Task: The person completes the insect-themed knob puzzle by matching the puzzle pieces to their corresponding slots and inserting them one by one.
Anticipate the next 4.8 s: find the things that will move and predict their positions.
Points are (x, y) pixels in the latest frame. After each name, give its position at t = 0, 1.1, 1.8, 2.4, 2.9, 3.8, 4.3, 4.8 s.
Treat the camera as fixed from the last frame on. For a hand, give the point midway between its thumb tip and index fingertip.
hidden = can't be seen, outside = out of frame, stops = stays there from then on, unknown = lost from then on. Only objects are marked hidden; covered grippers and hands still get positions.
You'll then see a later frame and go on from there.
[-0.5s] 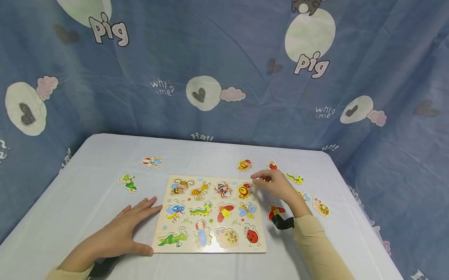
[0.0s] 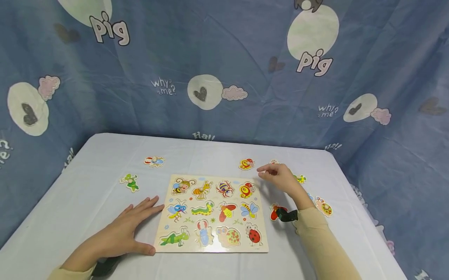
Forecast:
red and yellow butterfly puzzle piece: (246, 164) (246, 165) (246, 164) (246, 165) (245, 165) (244, 171) (246, 181) (246, 187)
right hand: (252, 172) (241, 163) (241, 165) (241, 166) (240, 165) (241, 171) (243, 180) (243, 186)

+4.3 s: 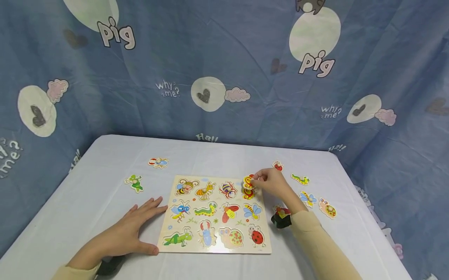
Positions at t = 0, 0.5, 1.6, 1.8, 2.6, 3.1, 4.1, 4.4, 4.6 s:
right hand: (246, 181) (246, 187) (244, 191) (244, 191) (244, 191) (245, 192) (274, 184) (285, 190) (290, 196)

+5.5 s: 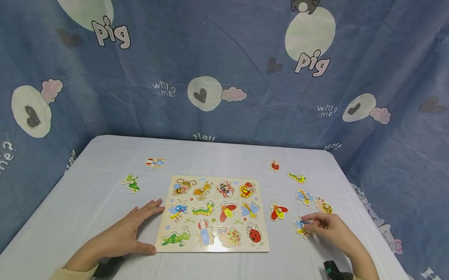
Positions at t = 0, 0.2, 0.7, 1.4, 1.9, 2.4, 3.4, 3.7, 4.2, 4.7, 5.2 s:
blue-headed dragonfly puzzle piece: (302, 227) (302, 227) (302, 227) (303, 228) (305, 227) (305, 221) (278, 203) (269, 201) (247, 198) (225, 197) (205, 200)
right hand: (295, 222) (296, 226) (295, 226) (295, 227) (298, 225) (298, 219) (272, 203) (263, 201) (241, 197) (217, 196) (198, 198)

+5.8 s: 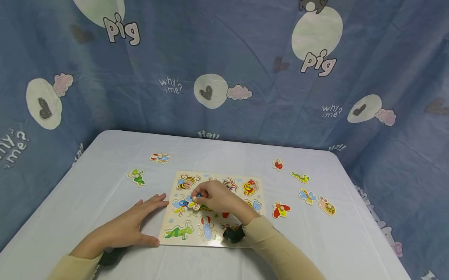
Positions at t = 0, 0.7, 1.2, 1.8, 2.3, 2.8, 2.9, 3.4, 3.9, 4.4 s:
blue-headed dragonfly puzzle piece: (194, 201) (184, 205) stops
right hand: (187, 199) (177, 203) (174, 204) (174, 205) (176, 205) (192, 197) (197, 196) (223, 185) (255, 172) (278, 166)

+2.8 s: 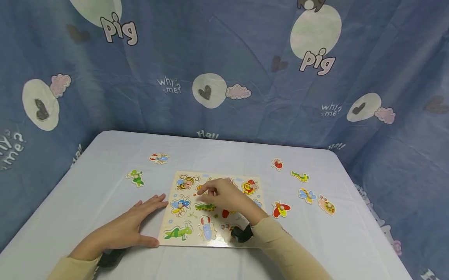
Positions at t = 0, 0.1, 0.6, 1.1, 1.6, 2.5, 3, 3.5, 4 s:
right hand: (192, 197) (197, 196) (222, 185) (254, 171) (277, 165) (294, 175) (293, 177) stops

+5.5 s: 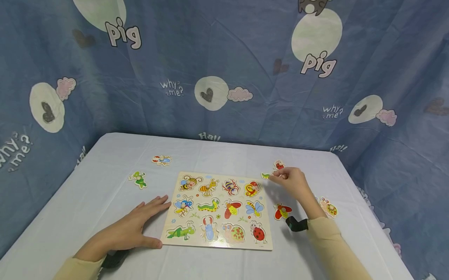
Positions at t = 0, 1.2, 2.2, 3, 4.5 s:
green caterpillar puzzle piece: (269, 177) (220, 201) (206, 207) stops
right hand: (265, 177) (216, 199) (202, 207) (202, 208) (227, 202)

